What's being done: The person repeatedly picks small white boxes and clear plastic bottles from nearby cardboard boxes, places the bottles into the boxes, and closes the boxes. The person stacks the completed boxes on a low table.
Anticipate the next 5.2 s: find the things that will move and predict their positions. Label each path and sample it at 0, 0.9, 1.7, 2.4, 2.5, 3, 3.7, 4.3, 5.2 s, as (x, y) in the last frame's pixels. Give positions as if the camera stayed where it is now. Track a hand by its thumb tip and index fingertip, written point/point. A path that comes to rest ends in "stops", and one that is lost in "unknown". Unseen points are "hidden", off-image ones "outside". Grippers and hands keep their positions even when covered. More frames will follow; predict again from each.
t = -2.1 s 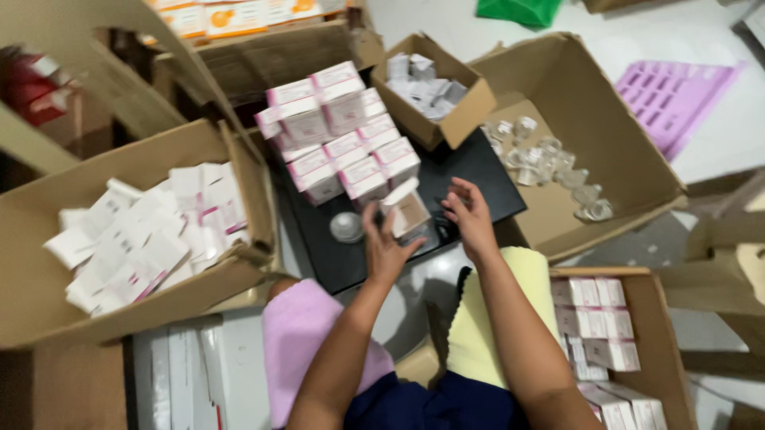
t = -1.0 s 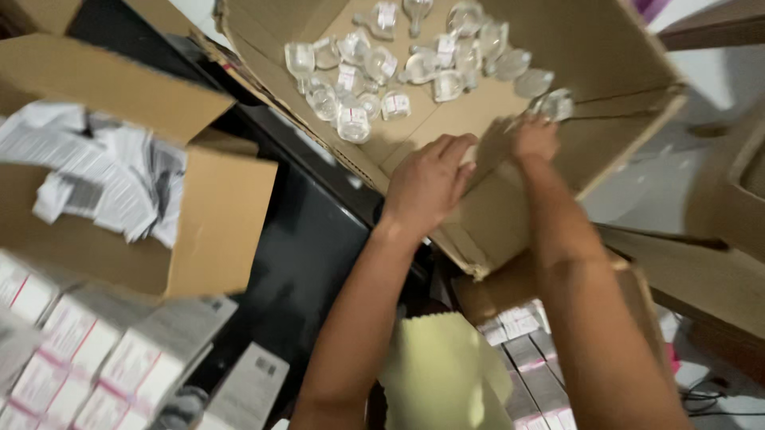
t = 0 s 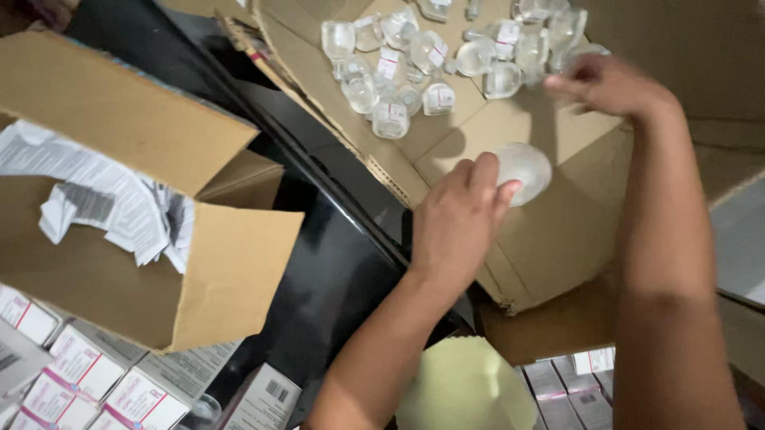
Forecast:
small white and pink carton: (261, 401) (261, 401) (261, 401) (235, 409) (248, 392) (247, 359) (223, 387) (211, 403) (211, 403)
clear plastic bottle: (203, 411) (203, 411) outside (175, 409) stops
clear plastic bottle: (521, 173) (479, 214) (289, 392) (260, 420) stops
clear plastic bottle: (583, 60) (544, 150) (457, 237) (340, 357) (341, 328) outside outside outside (307, 416)
printed paper leaflet: hidden hidden hidden hidden hidden hidden (213, 154) outside (368, 329)
left hand: (519, 185)/(493, 172) (481, 336)/(481, 329) outside outside outside outside outside outside (375, 425)/(320, 405)
right hand: (551, 94)/(562, 85) (498, 232)/(510, 217) outside (320, 355)/(346, 317) (330, 320)/(349, 288) (283, 314)/(272, 294) (228, 167)/(242, 144) outside (421, 293)/(433, 299)

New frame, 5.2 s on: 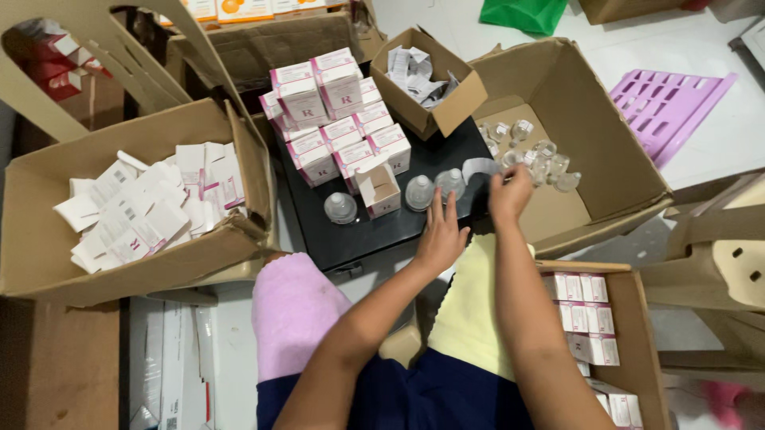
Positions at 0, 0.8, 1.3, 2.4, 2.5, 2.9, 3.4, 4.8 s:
clear plastic bottle: (449, 184) (461, 185) (467, 186) (477, 174) (466, 174) (408, 186) (377, 198) (386, 201)
printed paper leaflet: (479, 167) (442, 175) (484, 188) (462, 177) (452, 179) (391, 191) (379, 209) hidden
left hand: (468, 230)/(451, 192) (480, 230)/(464, 196) (473, 199)/(457, 168) (389, 218)/(371, 182) (388, 215)/(371, 176) (385, 217)/(365, 193) (386, 218)/(363, 194) (391, 221)/(364, 190)
right hand: (500, 175)/(507, 177) (485, 190)/(478, 174) (491, 197)/(485, 185) (466, 184)/(477, 176) (461, 186)/(464, 178) (394, 204)/(406, 184) (384, 221)/(386, 179) (392, 206)/(394, 189)

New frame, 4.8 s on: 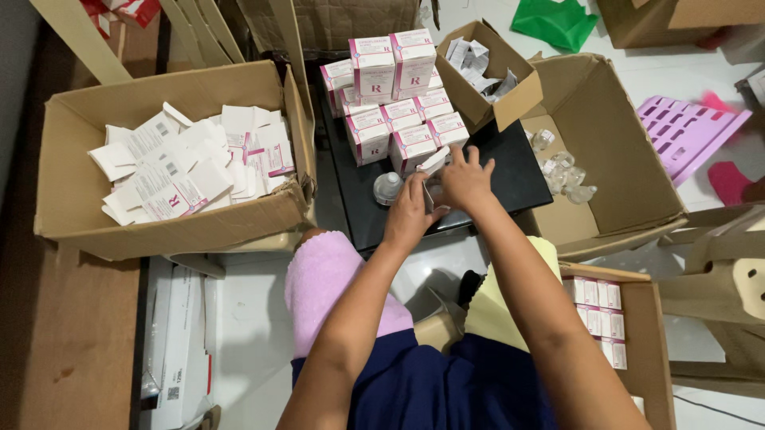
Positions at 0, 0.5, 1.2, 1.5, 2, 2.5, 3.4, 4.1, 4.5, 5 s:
small white and pink carton: (434, 189) (436, 192) (432, 191) (431, 192) (433, 191) (433, 193) (441, 194) (440, 195) (437, 191) (355, 165)
left hand: (445, 211)/(425, 175) (446, 212)/(428, 176) (439, 215)/(428, 178) (440, 214)/(427, 177) (441, 215)/(425, 176) (440, 215)/(425, 176) (437, 200)/(437, 177) (445, 222)/(436, 188) (436, 218)/(441, 195) (365, 181)/(353, 163)
right hand: (442, 197)/(443, 180) (436, 202)/(433, 180) (436, 212)/(431, 200) (434, 216)/(428, 200) (435, 218)/(432, 208) (435, 219)/(427, 200) (463, 188)/(461, 184) (455, 199)/(455, 192) (450, 206)/(450, 201) (395, 193)/(399, 174)

